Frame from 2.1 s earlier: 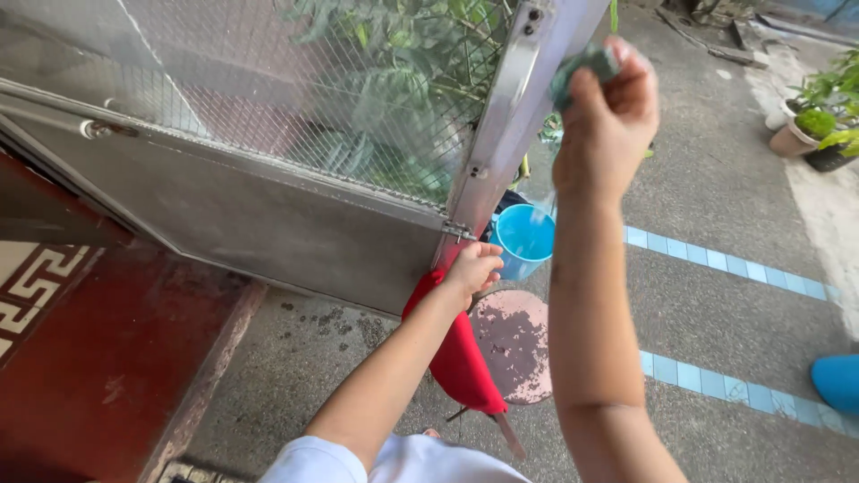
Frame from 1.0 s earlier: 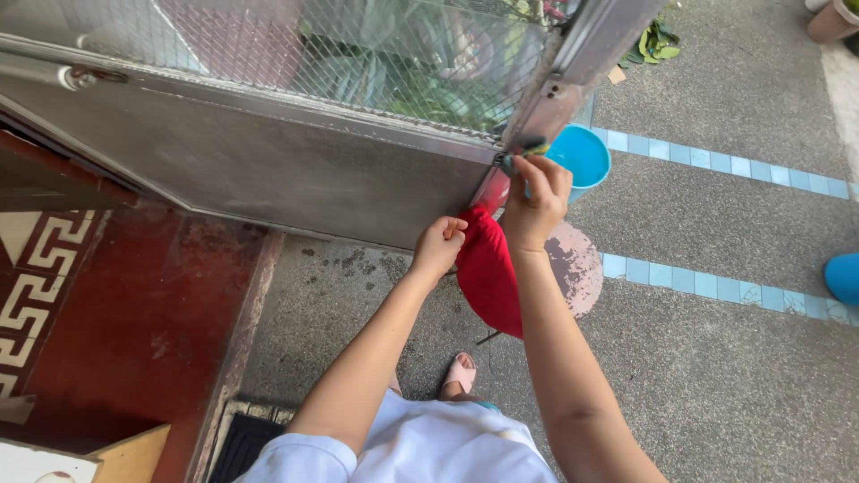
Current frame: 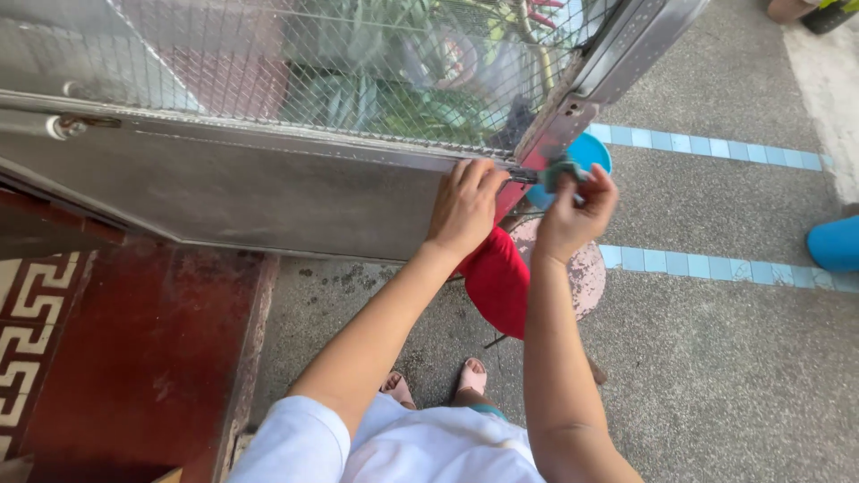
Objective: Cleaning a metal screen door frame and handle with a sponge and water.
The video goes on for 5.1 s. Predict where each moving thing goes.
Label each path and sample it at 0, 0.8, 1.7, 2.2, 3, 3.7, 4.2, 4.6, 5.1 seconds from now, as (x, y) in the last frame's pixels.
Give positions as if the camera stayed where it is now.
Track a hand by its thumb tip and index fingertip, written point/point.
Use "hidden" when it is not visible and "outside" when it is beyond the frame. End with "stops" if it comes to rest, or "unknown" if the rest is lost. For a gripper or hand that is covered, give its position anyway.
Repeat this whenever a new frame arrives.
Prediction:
green scouring sponge: (560, 173) (538, 180) (573, 164) (586, 136) (595, 129) (569, 156) (721, 10) (550, 187) (708, 20)
left hand: (490, 193)/(501, 178) (508, 178)/(514, 171) (524, 185)/(521, 172) (541, 181)/(521, 168) stops
right hand: (566, 176)/(589, 170) (552, 177)/(562, 177) (571, 168)/(576, 156) (579, 142)/(584, 139) (584, 134)/(588, 131) (564, 159)/(568, 153) (699, 18)/(692, 33) (549, 187)/(553, 182) (690, 29)/(694, 32)

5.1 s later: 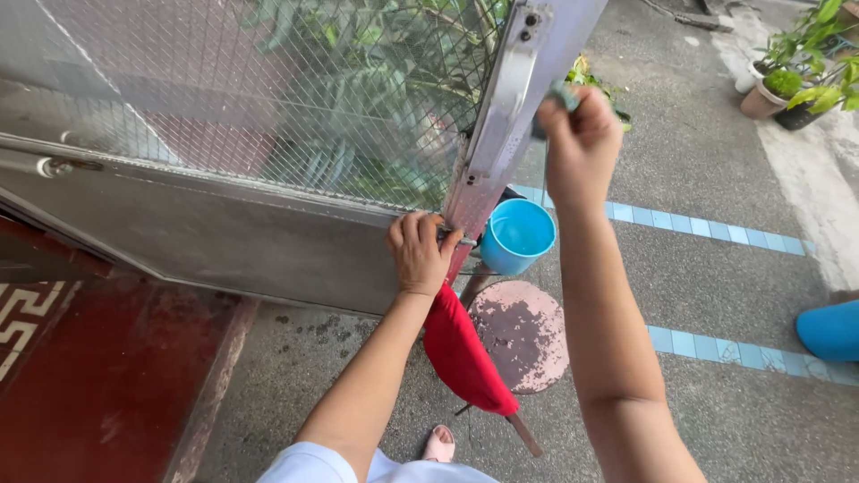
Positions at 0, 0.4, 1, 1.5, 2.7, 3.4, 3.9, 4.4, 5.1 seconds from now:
green scouring sponge: (557, 102) (516, 177) (451, 227) (312, 211) outside outside (162, 231) (347, 215) (374, 251)
left hand: (462, 233)/(439, 221) (459, 233)/(438, 219) (419, 287)/(419, 279) (333, 314)/(335, 307) (99, 247)/(102, 241) outside (79, 215)/(83, 212) (211, 225)/(217, 219) (269, 204)/(283, 192)
right hand: (544, 109)/(548, 111) (506, 180)/(506, 179) (464, 232)/(458, 209) (318, 215)/(299, 201) outside outside (173, 232)/(169, 232) (340, 217)/(365, 218) (365, 251)/(381, 249)

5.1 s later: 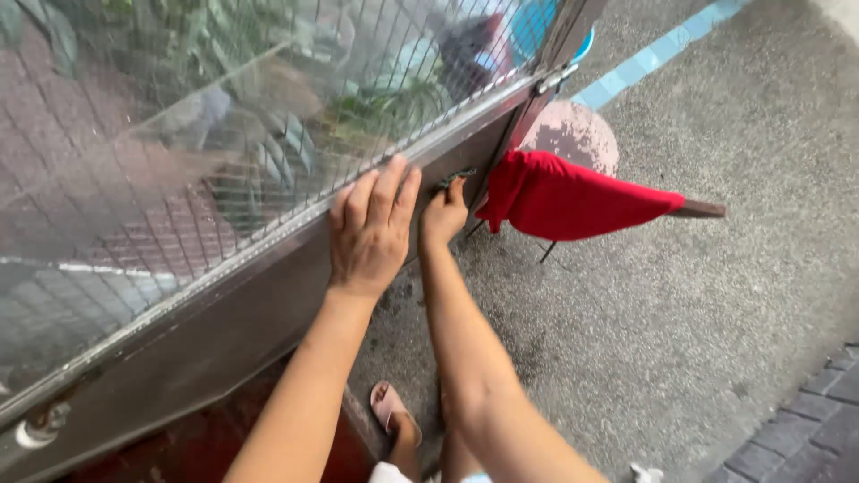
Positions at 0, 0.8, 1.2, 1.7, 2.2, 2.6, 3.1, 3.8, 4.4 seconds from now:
green scouring sponge: (454, 178) (491, 134) (472, 152) (468, 173) (465, 174) hidden hidden hidden (448, 188)
left hand: (402, 199)/(413, 169) (391, 163)/(416, 135) (390, 166)/(414, 136) (396, 168)/(414, 137) (397, 171)/(413, 140) (402, 175)/(412, 139) (402, 176)/(410, 139) (409, 174)/(405, 141) (404, 196)/(400, 159)
right hand: (445, 186)/(458, 170) (473, 138)/(493, 112) (470, 159)/(485, 141) (458, 172)/(467, 160) (458, 168)/(472, 156) (444, 152)/(476, 131) (439, 156)/(462, 134) (415, 178)/(434, 151) (432, 188)/(436, 172)

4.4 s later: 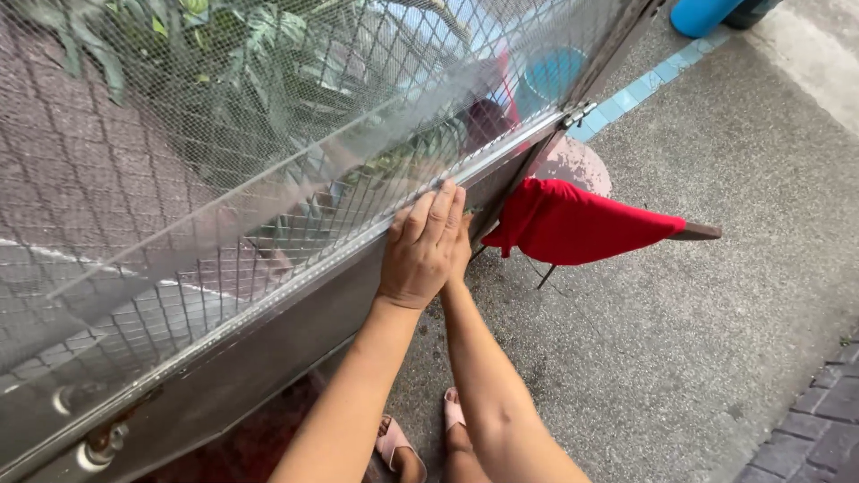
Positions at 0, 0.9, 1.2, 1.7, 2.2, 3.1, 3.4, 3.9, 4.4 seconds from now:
green scouring sponge: (468, 213) hidden hidden hidden hidden hidden hidden (472, 214) (485, 190)
left hand: (455, 217)/(456, 184) (420, 232)/(427, 200) (426, 232)/(430, 201) (429, 228)/(425, 198) (421, 230)/(425, 198) (411, 220)/(423, 195) (412, 217)/(426, 194) (414, 218)/(429, 193) (415, 211)/(429, 186)
right hand: (454, 214)/(456, 199) (424, 217)/(452, 192) (437, 222)/(429, 212) (420, 225)/(431, 202) (417, 220)/(438, 199) (474, 179)/(494, 153) (493, 169)/(515, 147) (469, 212)/(479, 199) (478, 195)/(488, 183)

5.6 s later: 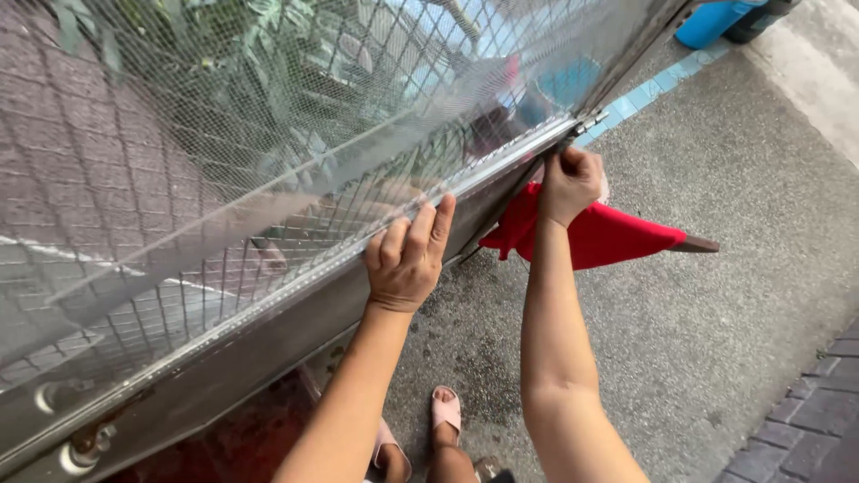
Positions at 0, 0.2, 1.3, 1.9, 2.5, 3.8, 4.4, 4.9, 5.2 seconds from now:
green scouring sponge: (564, 149) (540, 182) (538, 166) (517, 185) (489, 209) (460, 203) (451, 213) (436, 222) (418, 237)
left hand: (423, 220)/(447, 196) (432, 212)/(446, 189) (435, 220)/(451, 196) (438, 218)/(456, 195) (440, 216)/(458, 193) (354, 273)/(366, 246) (347, 279)/(361, 252) stops
right hand: (553, 150)/(562, 160) (530, 174)/(539, 182) (537, 173)/(546, 165) (514, 183)/(523, 181) (487, 207)/(486, 202) (440, 222)/(460, 196) (419, 240)/(435, 215) (422, 241)/(426, 226) (397, 247)/(421, 222)

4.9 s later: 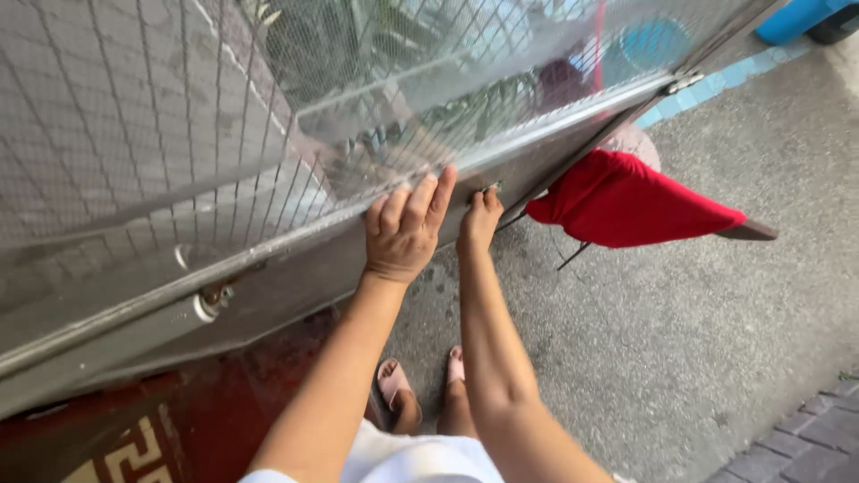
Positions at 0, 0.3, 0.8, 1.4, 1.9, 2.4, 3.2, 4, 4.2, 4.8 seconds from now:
green scouring sponge: (489, 189) (475, 196) (472, 182) (458, 185) (452, 198) (449, 205) (450, 196) (498, 183) (512, 187) (537, 181)
left hand: (431, 204)/(448, 178) (433, 207)/(446, 181) (429, 213)/(438, 184) (402, 221)/(410, 190) (399, 221)/(410, 191) (403, 225)/(408, 195) (400, 237)/(403, 199) (398, 217)/(415, 191) (405, 214)/(425, 190) (504, 183)/(523, 155)
right hand: (474, 205)/(477, 193) (455, 203)/(480, 182) (433, 214)/(457, 186) (415, 220)/(442, 190) (440, 204)/(469, 183) (437, 209)/(433, 197) (420, 215)/(451, 195) (472, 191)/(503, 177) (507, 187)/(516, 180) (531, 183)/(535, 176)

